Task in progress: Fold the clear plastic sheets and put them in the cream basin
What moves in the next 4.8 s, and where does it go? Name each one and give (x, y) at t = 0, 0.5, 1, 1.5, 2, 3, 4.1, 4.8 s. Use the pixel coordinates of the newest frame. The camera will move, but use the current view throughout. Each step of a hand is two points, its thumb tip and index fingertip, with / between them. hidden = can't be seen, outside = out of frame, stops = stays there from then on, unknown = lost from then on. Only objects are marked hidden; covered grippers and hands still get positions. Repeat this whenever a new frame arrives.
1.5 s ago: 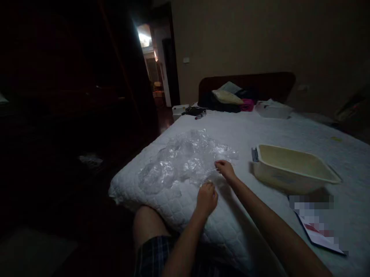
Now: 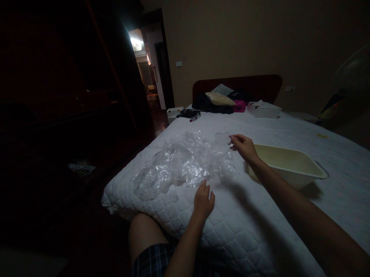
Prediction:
clear plastic sheet: (222, 160) (236, 170) (239, 195) (241, 199) (239, 203) (244, 217) (236, 221) (231, 210)
left hand: (211, 193)/(212, 187) (209, 191)/(210, 188) (208, 191)/(210, 190) (216, 199)/(214, 187) (223, 196)/(227, 193) (226, 207)/(226, 208) (217, 206)/(220, 205) (216, 204)/(217, 199)
right hand: (230, 136)/(230, 138) (257, 164)/(254, 162) (263, 191)/(261, 189) (262, 188)/(260, 184) (261, 192)/(256, 189) (263, 189)/(263, 189) (232, 177)/(230, 174) (221, 163)/(220, 160)

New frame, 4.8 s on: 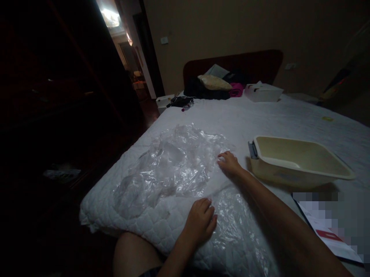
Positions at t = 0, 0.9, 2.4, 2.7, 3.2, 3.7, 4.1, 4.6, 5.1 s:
clear plastic sheet: (234, 221) (243, 232) (239, 222) (238, 222) (238, 223) (246, 227) (243, 222) (242, 222) (238, 226)
left hand: (215, 218)/(217, 211) (220, 222)/(221, 214) (200, 184)/(208, 183) (198, 186)/(207, 184) (201, 194)/(211, 194) (234, 232)/(233, 216) (228, 240)/(228, 217) (217, 242)/(217, 220) (214, 238)/(216, 225)
right hand: (219, 161)/(218, 157) (248, 214)/(242, 203) (254, 181)/(246, 180) (256, 181)/(253, 178) (244, 191)/(237, 190) (259, 223)/(253, 206) (266, 233)/(258, 211) (271, 232)/(265, 208) (253, 242)/(245, 230)

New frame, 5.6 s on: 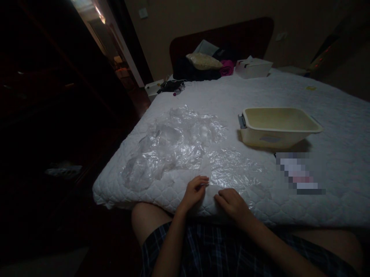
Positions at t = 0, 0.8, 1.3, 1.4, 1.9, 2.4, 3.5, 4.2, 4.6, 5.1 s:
left hand: (206, 186)/(209, 183) (209, 189)/(213, 183) (212, 184)/(213, 184) (213, 184)/(213, 184) (213, 184)/(212, 184) (213, 185)/(214, 182) (217, 196)/(224, 189) stops
right hand: (220, 200)/(212, 198) (220, 190)/(216, 190) (224, 182)/(222, 173) (224, 181)/(221, 172) (228, 178)/(223, 175) (223, 179)/(220, 179) (237, 198)/(227, 196) (233, 197)/(228, 196) (231, 188)/(228, 187) (227, 180)/(228, 179)

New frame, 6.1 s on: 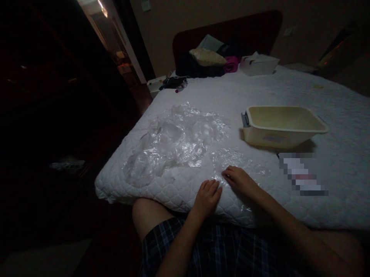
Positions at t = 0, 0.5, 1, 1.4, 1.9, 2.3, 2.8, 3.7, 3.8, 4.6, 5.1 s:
left hand: (219, 194)/(222, 188) (218, 194)/(223, 187) (231, 200)/(235, 194) (232, 199)/(235, 193) (231, 198)/(234, 191) (230, 197)/(234, 191) (230, 198)/(234, 191) (230, 199)/(234, 192) (230, 199)/(234, 192) (243, 204)/(247, 196) (243, 205)/(247, 197)
right hand: (224, 176)/(222, 178) (230, 172)/(225, 171) (257, 199)/(246, 194) (250, 198)/(238, 193) (253, 198)/(241, 195) (251, 196)/(244, 192) (243, 184)/(239, 177) (231, 175)/(228, 177) (232, 173)/(228, 173) (265, 194)/(258, 190) (265, 189)/(258, 184)

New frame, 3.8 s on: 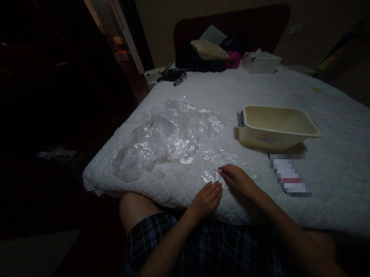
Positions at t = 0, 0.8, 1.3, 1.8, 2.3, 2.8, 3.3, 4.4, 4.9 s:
left hand: (218, 197)/(223, 191) (231, 202)/(235, 195) (230, 203)/(235, 196) (230, 203)/(235, 195) (230, 203)/(235, 195) (231, 203)/(235, 196) (230, 203)/(234, 196) (233, 205)/(237, 198) (241, 194)/(240, 183)
right hand: (222, 172)/(218, 171) (252, 194)/(246, 190) (253, 189)/(246, 184) (251, 188)/(245, 183) (251, 190)/(245, 183) (244, 183)/(240, 181) (235, 177)/(232, 174) (249, 179)/(246, 174) (262, 180)/(261, 173)

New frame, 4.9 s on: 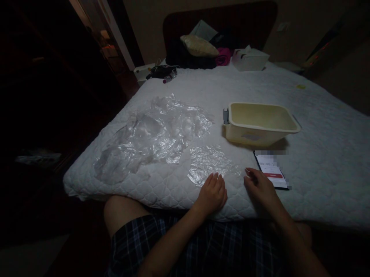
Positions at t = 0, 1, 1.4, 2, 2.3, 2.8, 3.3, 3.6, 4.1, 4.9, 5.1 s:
left hand: (226, 192)/(225, 180) (225, 194)/(224, 181) (225, 193)/(225, 180) (230, 185)/(221, 173) (229, 184)/(223, 171) (196, 167)/(198, 164) (187, 156)/(188, 163) (183, 152)/(183, 158) (194, 156)/(194, 161) (196, 155)/(195, 156) (196, 156)/(195, 154)
right hand: (245, 176)/(245, 169) (232, 159)/(229, 165) (227, 162)/(225, 164) (230, 162)/(227, 161) (229, 162)/(227, 159) (230, 162)/(228, 159) (226, 151)/(226, 154) (224, 152)/(223, 155) stops

